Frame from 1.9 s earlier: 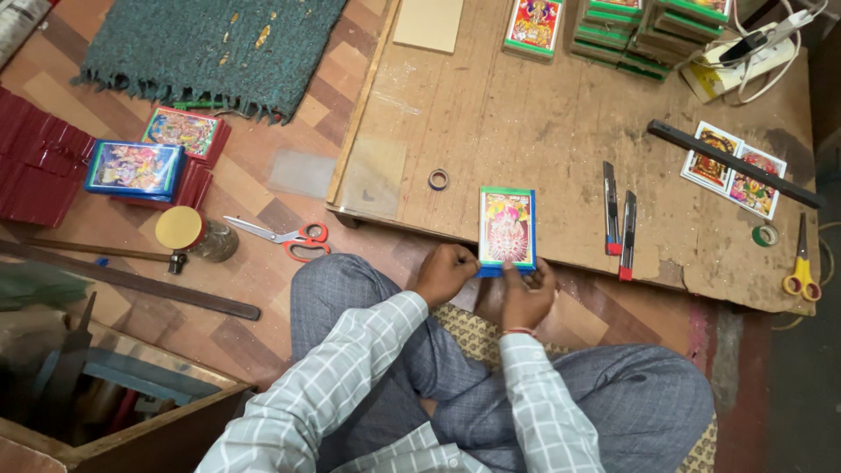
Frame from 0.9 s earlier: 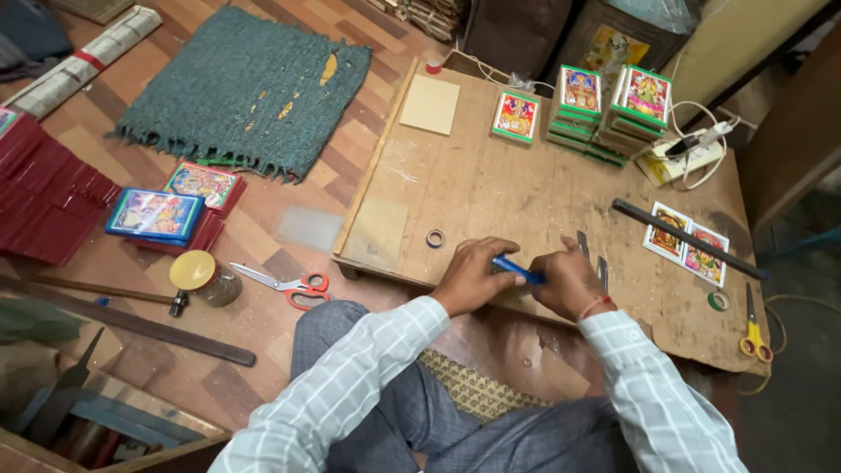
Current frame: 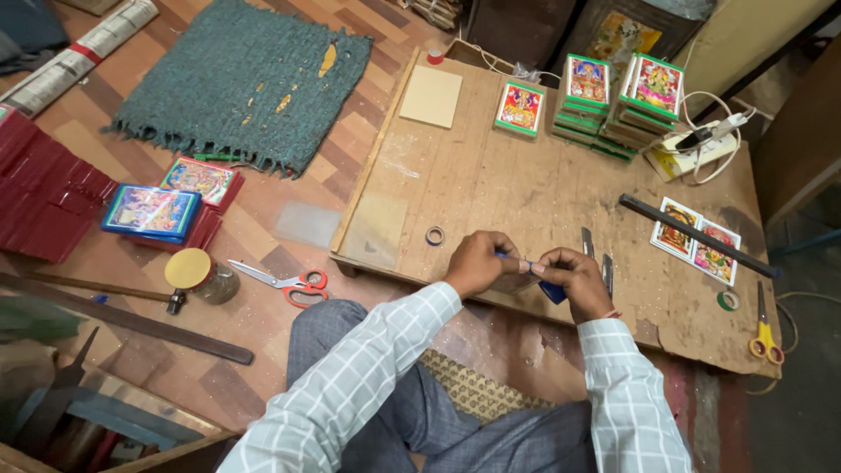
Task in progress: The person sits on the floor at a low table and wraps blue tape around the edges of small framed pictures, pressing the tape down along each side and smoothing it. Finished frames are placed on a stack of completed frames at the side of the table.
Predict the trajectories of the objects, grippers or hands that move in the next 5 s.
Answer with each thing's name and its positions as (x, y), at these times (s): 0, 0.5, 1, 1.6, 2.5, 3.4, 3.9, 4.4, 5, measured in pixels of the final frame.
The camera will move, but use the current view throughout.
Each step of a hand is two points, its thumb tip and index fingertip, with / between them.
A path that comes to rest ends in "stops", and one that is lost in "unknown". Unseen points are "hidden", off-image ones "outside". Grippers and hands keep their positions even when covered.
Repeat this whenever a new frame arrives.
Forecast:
small framed deity picture with green and blue taped edges: (520, 272) (515, 273) (514, 267) (513, 272) (492, 262) (495, 266) (518, 270) stops
blue tape roll: (553, 290) (552, 293) (552, 266) (551, 278) (535, 257) (536, 268) (558, 275) stops
utility knife with red end: (587, 244) (587, 244) (587, 244) (587, 244) (672, 266) (580, 312) (570, 320) (547, 306) (548, 297)
left hand: (522, 266)/(510, 259) (500, 257)/(498, 259) (495, 249)/(495, 254) (493, 250)/(495, 256) (474, 239)/(473, 241) (470, 243)/(467, 238) (501, 249)/(501, 254) stops
right hand: (536, 268)/(540, 268) (536, 269)/(538, 269) (508, 278)/(504, 256) (576, 277)/(585, 265) (601, 269)/(614, 261) (547, 324)/(542, 328) (547, 328)/(559, 307) (538, 321)/(551, 301) (545, 316)/(557, 296)

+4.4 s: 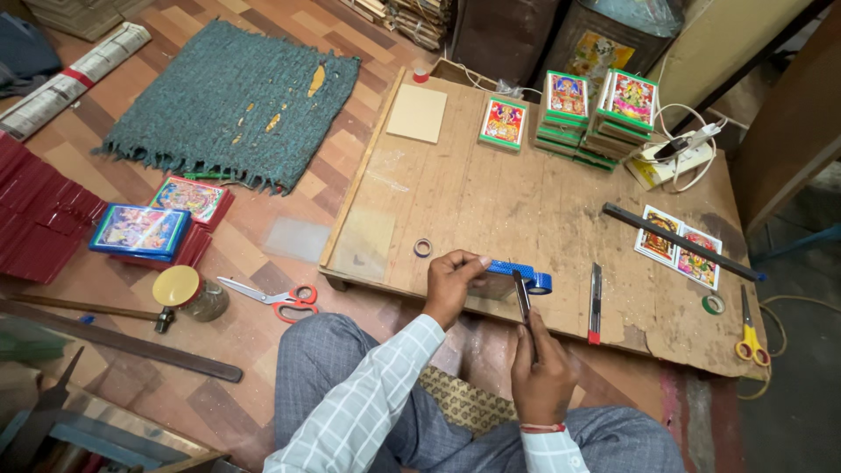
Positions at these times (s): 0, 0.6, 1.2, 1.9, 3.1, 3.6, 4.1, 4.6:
small framed deity picture with green and blue taped edges: (502, 279) (504, 280) (507, 279) (506, 284) (460, 281) (459, 264) (458, 270) (456, 276)
utility knife with red end: (526, 313) (530, 304) (514, 309) (561, 296) (562, 306) stops
left hand: (484, 259)/(485, 266) (488, 262)/(490, 267) (489, 260)/(491, 265) (487, 267)/(489, 270) (449, 259)/(446, 268) (456, 263)/(453, 269) (460, 271)/(458, 272) (451, 272)/(451, 266)
right hand: (523, 329)/(535, 309) (529, 324)/(540, 304) (514, 328)/(525, 309) (544, 317)/(556, 305) (481, 263)/(481, 270) (487, 294)/(490, 272) (477, 287)/(478, 273) (485, 289)/(481, 271)

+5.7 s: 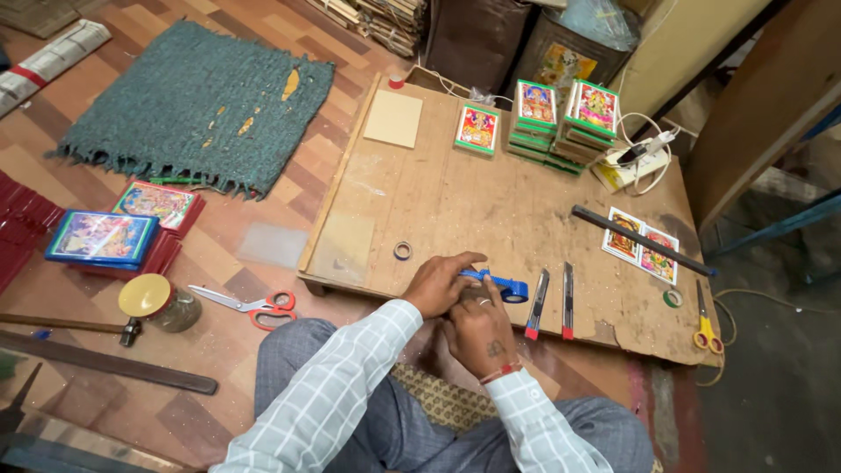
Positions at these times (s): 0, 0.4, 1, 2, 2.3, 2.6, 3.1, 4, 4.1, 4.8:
right hand: (445, 321)/(453, 316) (443, 324)/(455, 313) (440, 338)/(450, 314) (499, 279)/(505, 264) (492, 278)/(493, 274) (489, 286)/(490, 280) (500, 284)/(508, 269) (499, 260)/(499, 264) (512, 263)/(513, 259) (491, 282)/(490, 271)

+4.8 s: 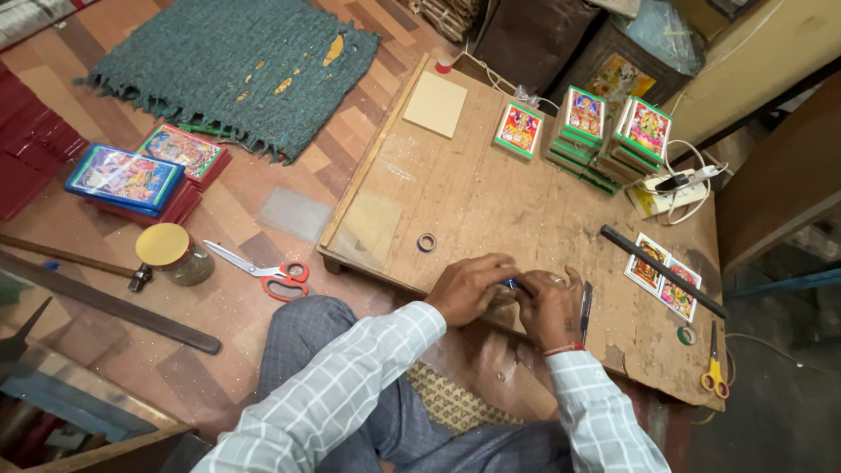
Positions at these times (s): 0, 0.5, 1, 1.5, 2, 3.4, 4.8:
small framed deity picture with green and blue taped edges: (509, 289) (510, 283) (471, 298) stops
blue tape roll: (530, 308) (529, 309) (479, 351) (474, 360) (410, 301) hidden hidden
left hand: (503, 286)/(516, 271) (496, 280)/(500, 262) (474, 376)/(468, 352) (473, 382)/(467, 369) (418, 311)/(402, 301) (430, 311)/(420, 308) (424, 311)/(421, 312)
right hand: (513, 290)/(514, 278) (530, 296)/(529, 286) (495, 325)/(487, 322) (495, 325)/(488, 326) (498, 324)/(490, 323) (494, 339)/(501, 335) (436, 318)/(447, 318)

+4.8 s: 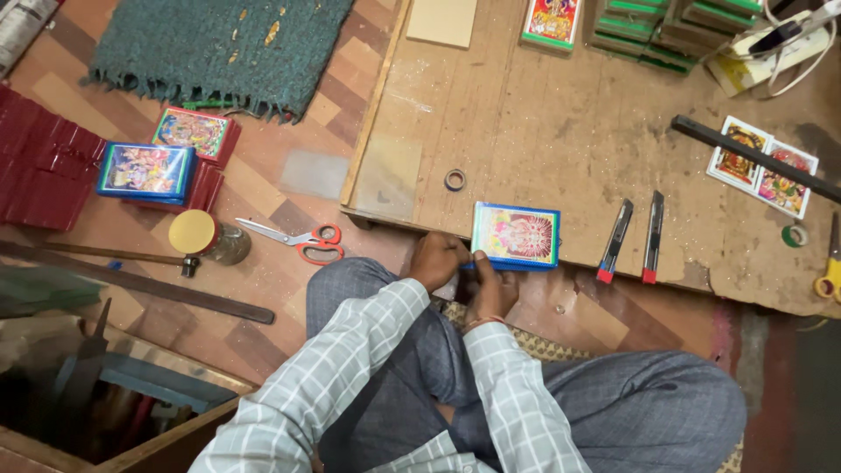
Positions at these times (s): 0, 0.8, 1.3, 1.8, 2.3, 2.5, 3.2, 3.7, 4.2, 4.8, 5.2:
small framed deity picture with green and blue taped edges: (515, 236) (529, 219) (525, 228) (525, 224) (512, 220) (522, 222) stops
blue tape roll: hidden hidden hidden hidden hidden hidden hidden (527, 287) (513, 286) (465, 257) (465, 257)
left hand: (467, 253)/(464, 254) (502, 202)/(492, 180) (498, 201)/(495, 203) (502, 197)/(496, 203) (498, 189)/(497, 193) (506, 203)/(503, 180) (487, 209)/(488, 194) (519, 316)/(519, 293) (518, 303)/(512, 290) (478, 266)/(469, 248) (484, 266)/(477, 253)
right hand: (480, 258)/(493, 256) (565, 244)/(562, 233) (564, 233)/(568, 234) (573, 227)/(584, 219) (543, 226)/(531, 207) (537, 226)/(531, 208) (567, 244)/(554, 223) (538, 259)/(532, 255) (532, 254)/(526, 251) (544, 257)/(534, 257) (534, 276)/(541, 266)

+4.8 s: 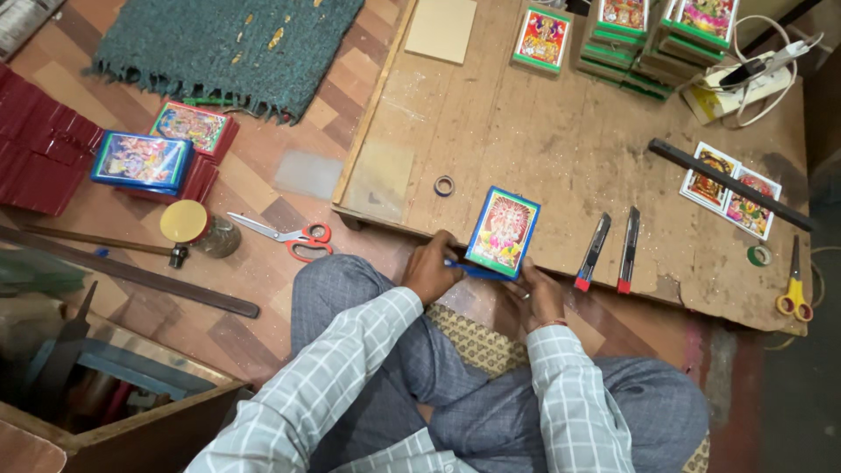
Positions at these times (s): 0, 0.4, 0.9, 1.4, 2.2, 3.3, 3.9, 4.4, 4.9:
utility knife with red end: (593, 252) (593, 252) (593, 252) (593, 252) (593, 252) (542, 255) (471, 289) (469, 287) (576, 238)
left hand: (463, 271)/(454, 253) (468, 270)/(462, 258) (469, 264)/(463, 262) (470, 264)/(462, 262) (470, 271)/(469, 271) (482, 266)/(481, 267) (481, 270)/(482, 268) (480, 269)/(484, 265) (416, 205)/(404, 167)
right hand: (527, 266)/(517, 266) (516, 284)/(523, 274) (519, 280)/(523, 276) (518, 278)/(523, 274) (498, 266)/(531, 261) (553, 270)/(569, 261) (494, 321)/(502, 290) (492, 321)/(500, 290) (579, 249)/(590, 243)

